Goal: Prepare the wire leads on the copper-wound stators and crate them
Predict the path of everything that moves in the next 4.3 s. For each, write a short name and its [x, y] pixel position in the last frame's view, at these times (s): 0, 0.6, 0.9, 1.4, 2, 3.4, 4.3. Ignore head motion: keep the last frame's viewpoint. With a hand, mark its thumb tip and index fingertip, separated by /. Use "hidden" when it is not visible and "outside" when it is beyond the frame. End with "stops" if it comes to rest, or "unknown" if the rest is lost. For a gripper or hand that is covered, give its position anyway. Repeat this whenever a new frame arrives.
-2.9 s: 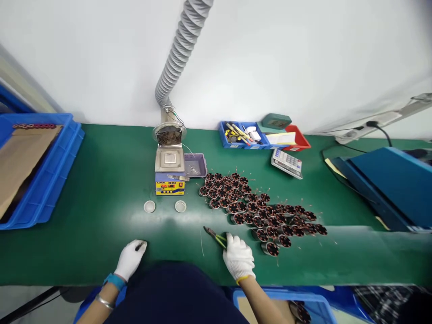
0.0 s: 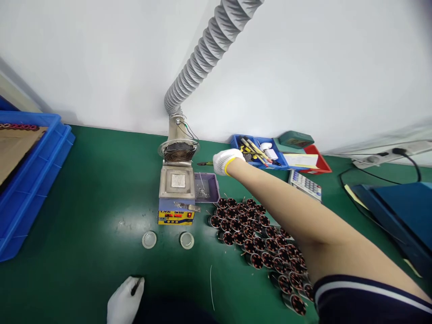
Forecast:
green-handled wire cutters: [207, 164] [199, 163] [199, 161] [207, 166] [216, 174] [217, 276] [217, 276]
left hand: [141, 279]/[142, 287] [178, 157]/[173, 139] [183, 144]/[180, 140] [177, 143]/[181, 139] [174, 136]/[177, 133] [181, 130]/[181, 130] [183, 133]/[183, 133]
right hand: [218, 170]/[221, 169] [211, 171]/[211, 166] [210, 166]/[211, 161] [212, 156]/[209, 154] [225, 182]/[228, 180] [193, 161]/[189, 160] [192, 158]/[190, 156]

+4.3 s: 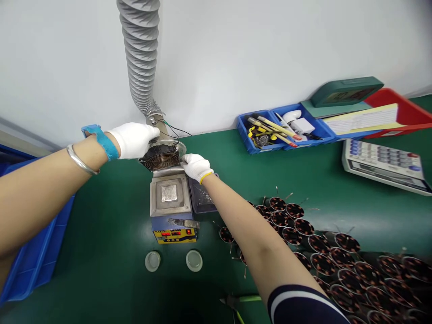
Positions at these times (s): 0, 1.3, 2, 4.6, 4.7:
round fume extractor fan with metal grille: [163, 155] [165, 162] [158, 165] stops
left hand: [149, 146]/[153, 144] [151, 155]/[157, 150] [122, 230]/[123, 208] outside/[143, 302] outside/[160, 311]
right hand: [181, 164]/[181, 162] outside/[270, 315] outside outside outside

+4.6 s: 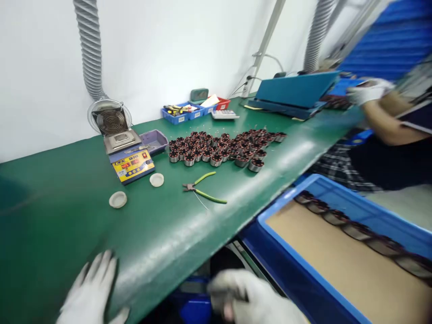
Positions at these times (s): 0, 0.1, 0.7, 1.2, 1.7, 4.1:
thin silver solder wire: [201, 201] [201, 201] [176, 162] [157, 133] hidden hidden
copper-wound stator: hidden hidden hidden hidden [182, 148] [141, 215]
left hand: [120, 300]/[115, 262] [144, 276]/[138, 241] [161, 254]/[151, 227] [206, 237]/[189, 210] [189, 228]/[188, 210] [135, 204]/[150, 208]
right hand: [219, 303]/[212, 286] [214, 247]/[210, 229] [202, 212]/[201, 206] [166, 140]/[167, 138] [181, 154]/[177, 148] [137, 196]/[132, 202]

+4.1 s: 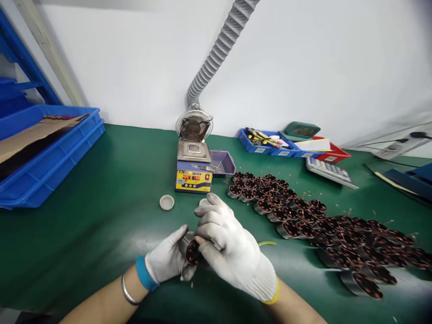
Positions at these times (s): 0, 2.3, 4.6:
copper-wound stator: [192, 249] [188, 249] [176, 224]
right hand: [201, 234]/[195, 239] [200, 243]/[198, 247] [226, 213]/[221, 215]

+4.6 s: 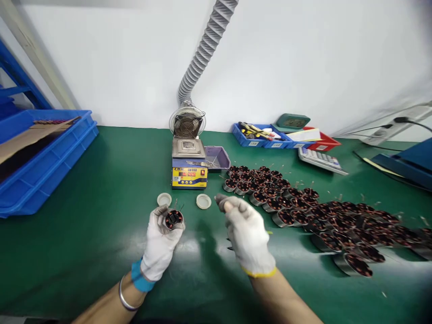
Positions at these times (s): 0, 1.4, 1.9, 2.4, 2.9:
copper-wound stator: [173, 221] [218, 203] [222, 196] [215, 190] [188, 125]
left hand: [183, 223]/[168, 209] [198, 234]/[199, 227] stops
right hand: [221, 207]/[216, 209] [213, 204]/[215, 194] [217, 200]/[220, 186] [216, 196]/[209, 185] [192, 132]/[187, 128]

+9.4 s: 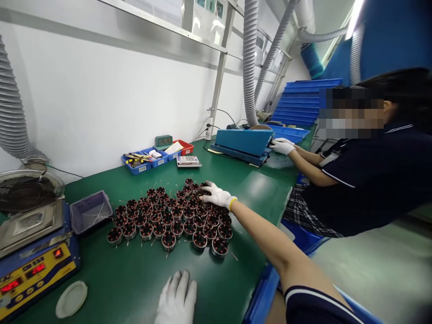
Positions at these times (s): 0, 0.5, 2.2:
bunch of copper-wound stators: [179, 217] [158, 248] [153, 253]
left hand: [194, 309]/[192, 280] outside/[216, 301] unknown
right hand: [199, 197]/[201, 189] [174, 226]/[185, 218] [176, 182]/[187, 177]

